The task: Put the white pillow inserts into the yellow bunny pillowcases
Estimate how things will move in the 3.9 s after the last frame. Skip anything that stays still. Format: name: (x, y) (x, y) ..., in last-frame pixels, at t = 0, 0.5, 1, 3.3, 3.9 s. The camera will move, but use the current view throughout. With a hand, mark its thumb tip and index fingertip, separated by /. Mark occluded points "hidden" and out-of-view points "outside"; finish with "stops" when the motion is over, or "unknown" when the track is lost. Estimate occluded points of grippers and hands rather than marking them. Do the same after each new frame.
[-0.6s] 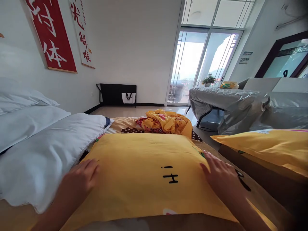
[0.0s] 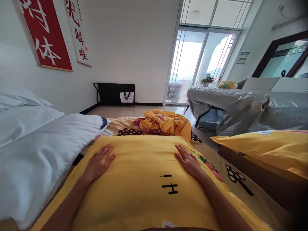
yellow pillow in bunny pillowcase: (144, 183) (144, 177) (144, 167) hidden hidden
left hand: (113, 156)/(113, 147) (88, 168)/(90, 159) (119, 215)/(130, 192) (153, 184)/(156, 173) (149, 179)/(153, 174)
right hand: (176, 154)/(175, 146) (197, 159)/(196, 160) (196, 133)/(191, 134) (223, 156)/(221, 153) (160, 122)/(159, 121)

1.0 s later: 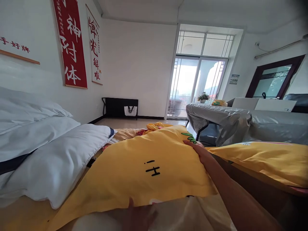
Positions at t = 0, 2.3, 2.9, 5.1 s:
yellow pillow in bunny pillowcase: (147, 170) outside hidden hidden
empty yellow bunny pillowcase: hidden hidden (158, 131) (134, 164)
left hand: (129, 198)/(136, 185) (154, 184)/(157, 176) (150, 185)/(154, 180) (119, 146)/(123, 155)
right hand: (184, 139)/(182, 141) (208, 159)/(208, 157) (160, 133)/(159, 132) (118, 191)/(116, 188)

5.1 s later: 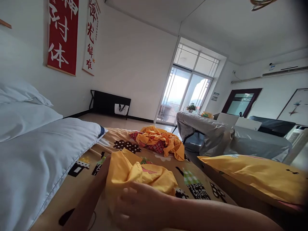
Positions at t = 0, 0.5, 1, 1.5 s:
empty yellow bunny pillowcase: (140, 176) (143, 175) (162, 161) (188, 175)
left hand: (120, 152)/(122, 162) (120, 157)/(121, 155) (112, 159)/(111, 160) (126, 168)/(129, 161)
right hand: (122, 218)/(118, 213) (155, 146)/(149, 147) (209, 112)/(203, 116) (250, 111)/(239, 112)

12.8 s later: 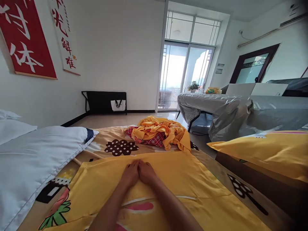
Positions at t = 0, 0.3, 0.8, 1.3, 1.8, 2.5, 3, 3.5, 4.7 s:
empty yellow bunny pillowcase: (142, 199) (143, 199) (142, 200) (142, 197) (141, 196) (142, 197) (144, 201) (142, 206) (152, 204)
left hand: (134, 167)/(137, 160) (120, 166)/(119, 158) (90, 167)/(86, 161) (95, 174)/(96, 167) (136, 173)/(138, 165) (82, 180)/(86, 171) (95, 215)/(103, 196) outside/(96, 205) (144, 191)/(147, 184)
right hand: (140, 166)/(137, 161) (158, 162)/(158, 157) (181, 160)/(181, 154) (181, 172)/(179, 164) (144, 172)/(141, 164) (192, 167)/(191, 159) (181, 194)/(175, 179) (193, 197)/(187, 192) outside

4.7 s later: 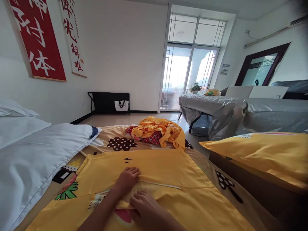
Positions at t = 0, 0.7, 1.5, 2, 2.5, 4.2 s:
left hand: (139, 179)/(143, 174) (139, 171)/(139, 165) (141, 174)/(145, 172) (137, 166)/(139, 168) (136, 168)/(136, 167) (136, 168)/(136, 165)
right hand: (133, 212)/(133, 211) (128, 227)/(132, 225) (129, 229)/(129, 225) outside/(128, 230) outside unknown

